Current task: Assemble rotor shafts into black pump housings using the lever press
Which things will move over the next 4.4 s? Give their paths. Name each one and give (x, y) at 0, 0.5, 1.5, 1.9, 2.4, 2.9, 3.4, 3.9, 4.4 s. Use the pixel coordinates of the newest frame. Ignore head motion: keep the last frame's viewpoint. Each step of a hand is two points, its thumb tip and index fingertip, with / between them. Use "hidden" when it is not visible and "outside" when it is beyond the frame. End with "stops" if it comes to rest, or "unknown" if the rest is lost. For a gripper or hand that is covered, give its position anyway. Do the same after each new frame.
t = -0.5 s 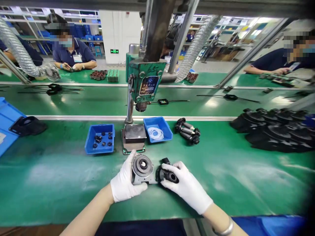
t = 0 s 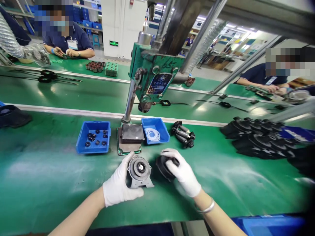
black pump housing: (141, 172) (132, 173) (133, 179) hidden hidden hidden (233, 151) hidden hidden
black pump cover with spout: (166, 167) (138, 164) (139, 168) (166, 127) (170, 121) (176, 126) (183, 125) hidden hidden
press lever with red knob: (204, 33) (204, 33) (204, 33) (204, 33) hidden (289, 70) (247, 87) (212, 1) (212, 1)
left hand: (140, 192)/(133, 152) (142, 190)/(139, 155) (141, 186)/(143, 158) (138, 141)/(132, 117) (140, 134)/(134, 113) (139, 135)/(133, 112) (139, 134)/(132, 111) (140, 153)/(135, 126) unknown
right hand: (165, 161)/(162, 157) (138, 169)/(138, 154) (138, 167)/(136, 145) unknown

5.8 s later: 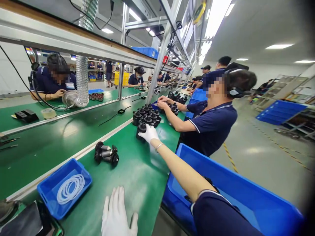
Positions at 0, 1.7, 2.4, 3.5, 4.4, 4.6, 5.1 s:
black pump housing: (143, 133) hidden (141, 144) (141, 144) hidden hidden hidden
black pump cover with spout: (143, 127) hidden (138, 136) (138, 136) hidden hidden hidden
left hand: (127, 210)/(121, 187) outside outside outside outside outside outside

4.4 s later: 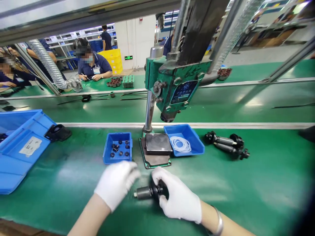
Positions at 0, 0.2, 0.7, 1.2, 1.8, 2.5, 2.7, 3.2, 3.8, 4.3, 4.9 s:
rotor shaft with black impeller: (153, 191) (155, 185) (155, 183) (156, 181) (164, 178) (163, 181) (163, 182) (163, 178) (161, 180) (156, 177) (160, 179)
black pump housing: (59, 133) (59, 133) (59, 133) (59, 133) (59, 133) (59, 133) (59, 133) (59, 133) (59, 133) (60, 131) (97, 196)
small black bushing: hidden hidden hidden (124, 156) (143, 174) (142, 175) (143, 176) (148, 175) (145, 176) (142, 175) (146, 178)
left hand: (134, 171)/(134, 168) (117, 146)/(118, 143) (122, 145)/(122, 145) (120, 156)/(119, 150) (144, 173)/(141, 165) (141, 171)/(142, 167) (143, 172)/(142, 169) (154, 182)/(140, 157) (135, 183)/(130, 152) (67, 134)/(62, 132) (104, 196)/(103, 190)
right hand: (166, 199)/(159, 186) (166, 193)/(162, 179) (164, 189)/(161, 176) (165, 186)/(162, 173) (177, 187)/(178, 173) (180, 192)/(181, 179) (180, 197)/(182, 188) (176, 188)/(176, 173) (169, 185)/(171, 174) (162, 180)/(163, 172) (170, 187)/(171, 172)

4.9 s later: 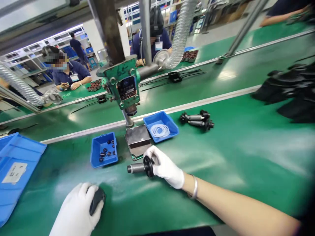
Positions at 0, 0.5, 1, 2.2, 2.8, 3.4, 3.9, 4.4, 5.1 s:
rotor shaft with black impeller: (142, 167) (154, 175) (154, 204) (142, 188) (143, 186) (142, 186) (148, 177) (157, 176) (151, 182)
black pump housing: (96, 200) (121, 201) (125, 211) (142, 196) (143, 195) (143, 195) (149, 185) (158, 185) (151, 190)
small black bushing: (129, 169) (136, 172) (136, 202) hidden hidden hidden hidden hidden hidden
left hand: (99, 197)/(98, 193) (120, 191)/(119, 182) (111, 204)/(115, 189) (132, 168)/(136, 165) (152, 201)/(127, 168) (150, 198)/(126, 167) (144, 206)/(125, 171) (126, 197)/(121, 172) (163, 199)/(138, 161)
right hand: (151, 171)/(151, 158) (164, 179)/(164, 162) (168, 208)/(165, 190) (142, 202)/(135, 185) (147, 208)/(132, 175) (157, 183)/(147, 171) (152, 195)/(138, 182) (159, 197)/(148, 187) (159, 187)/(151, 162)

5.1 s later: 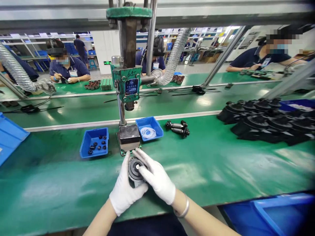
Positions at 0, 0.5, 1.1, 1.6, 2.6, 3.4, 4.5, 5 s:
black pump housing: (137, 174) (141, 171) (141, 172) (142, 171) (142, 172) (148, 172) stops
white O-ring: hidden hidden (147, 129) (150, 119) (141, 167) stops
left hand: (145, 184)/(127, 153) (144, 183)/(129, 150) (142, 181)/(129, 154) (136, 177)/(126, 152) (146, 184)/(129, 152) (136, 148)/(130, 128) unknown
right hand: (144, 170)/(139, 152) (175, 148)/(167, 163) (147, 133)/(147, 132) (151, 129)/(149, 129) (154, 165)/(150, 150) (155, 153)/(154, 149) (132, 151)/(138, 146) (244, 155)/(243, 160)

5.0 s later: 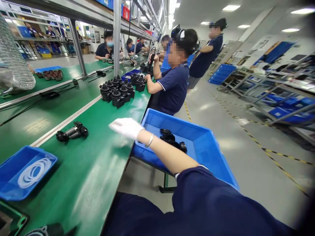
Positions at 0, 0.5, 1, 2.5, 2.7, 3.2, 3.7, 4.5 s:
black pump housing: (44, 232) outside outside outside outside outside outside outside
black pump cover with spout: hidden (162, 138) (70, 199) outside outside outside outside outside
right hand: (109, 128)/(113, 129) (151, 130)/(155, 133) (84, 203)/(73, 207) outside outside outside outside unknown

